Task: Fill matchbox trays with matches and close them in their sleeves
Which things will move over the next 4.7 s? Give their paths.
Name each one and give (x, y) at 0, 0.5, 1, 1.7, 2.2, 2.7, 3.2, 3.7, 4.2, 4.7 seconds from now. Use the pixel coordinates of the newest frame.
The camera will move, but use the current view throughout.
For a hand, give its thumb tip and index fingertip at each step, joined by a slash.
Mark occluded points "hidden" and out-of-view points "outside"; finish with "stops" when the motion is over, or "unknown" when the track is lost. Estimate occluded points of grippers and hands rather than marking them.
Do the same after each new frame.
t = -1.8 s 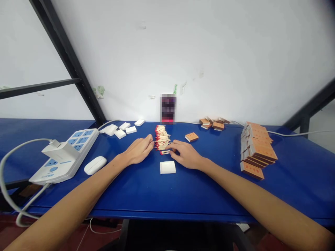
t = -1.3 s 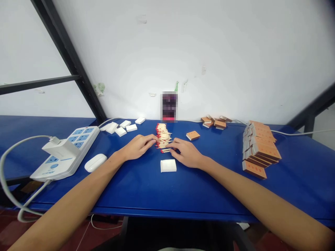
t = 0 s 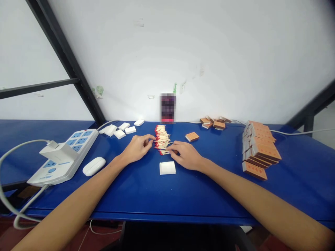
left hand: (153, 142)/(156, 141) (156, 148)/(156, 149) (157, 152)/(159, 152) stops

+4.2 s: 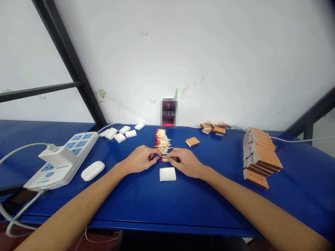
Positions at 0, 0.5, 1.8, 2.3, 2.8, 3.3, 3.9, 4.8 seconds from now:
right hand: (170, 159)/(166, 161) (172, 161)/(164, 162) (172, 159)/(164, 158) (173, 157)/(165, 158) (172, 157)/(166, 156) (172, 157)/(165, 156) (172, 157)/(166, 157) (172, 155)/(163, 154)

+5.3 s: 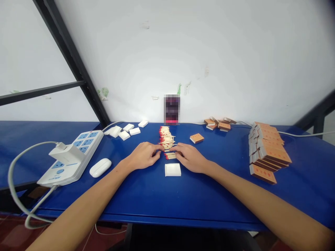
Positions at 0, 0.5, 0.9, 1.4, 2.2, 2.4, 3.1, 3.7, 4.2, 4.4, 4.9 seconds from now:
small bunch of red-tipped matches: (171, 155) (170, 154) (170, 154) (170, 155) (170, 155) (170, 155) (174, 160) (172, 170) (169, 168) stops
left hand: (159, 153)/(165, 152) (160, 154)/(165, 154) (167, 156)/(167, 153) (170, 158)/(168, 154) (169, 157)/(165, 155) (169, 156)/(165, 155) (172, 162)/(166, 164) (168, 160)/(165, 164) (166, 169)/(157, 168) (165, 156)/(158, 162) (158, 150)/(158, 150)
right hand: (177, 152)/(169, 152) (177, 152)/(171, 153) (174, 154)/(171, 154) (174, 155)/(171, 156) (173, 155)/(176, 158) (173, 156)/(175, 158) (177, 163)/(178, 165) (176, 166)/(178, 168) (175, 173)/(174, 175) (175, 171)/(173, 174) (177, 158)/(173, 156)

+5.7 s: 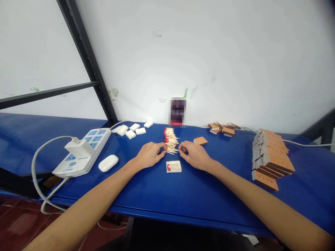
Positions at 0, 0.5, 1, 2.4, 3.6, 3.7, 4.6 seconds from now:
left hand: (165, 151)/(166, 151) (166, 154)/(166, 155) (169, 156)/(167, 157) (170, 157)/(168, 158) (167, 154)/(167, 155) (167, 154)/(168, 154) (170, 155)/(170, 156)
right hand: (181, 150)/(181, 152) (179, 150)/(179, 152) (179, 154)/(178, 155) (178, 158)/(179, 158) (178, 158)/(173, 157) (179, 157)/(173, 154) (177, 153)/(173, 153)

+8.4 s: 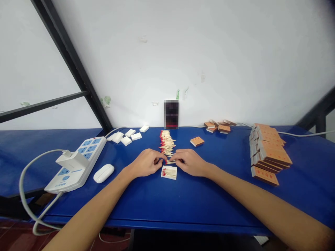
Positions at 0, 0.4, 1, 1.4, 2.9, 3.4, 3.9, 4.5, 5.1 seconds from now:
left hand: (160, 162)/(167, 164) (161, 162)/(166, 164) (159, 156)/(164, 154) (159, 156)/(165, 155) (161, 157)/(162, 158) (161, 158)/(164, 158) (162, 159)/(167, 159) (160, 155)/(163, 155) (161, 157)/(164, 156)

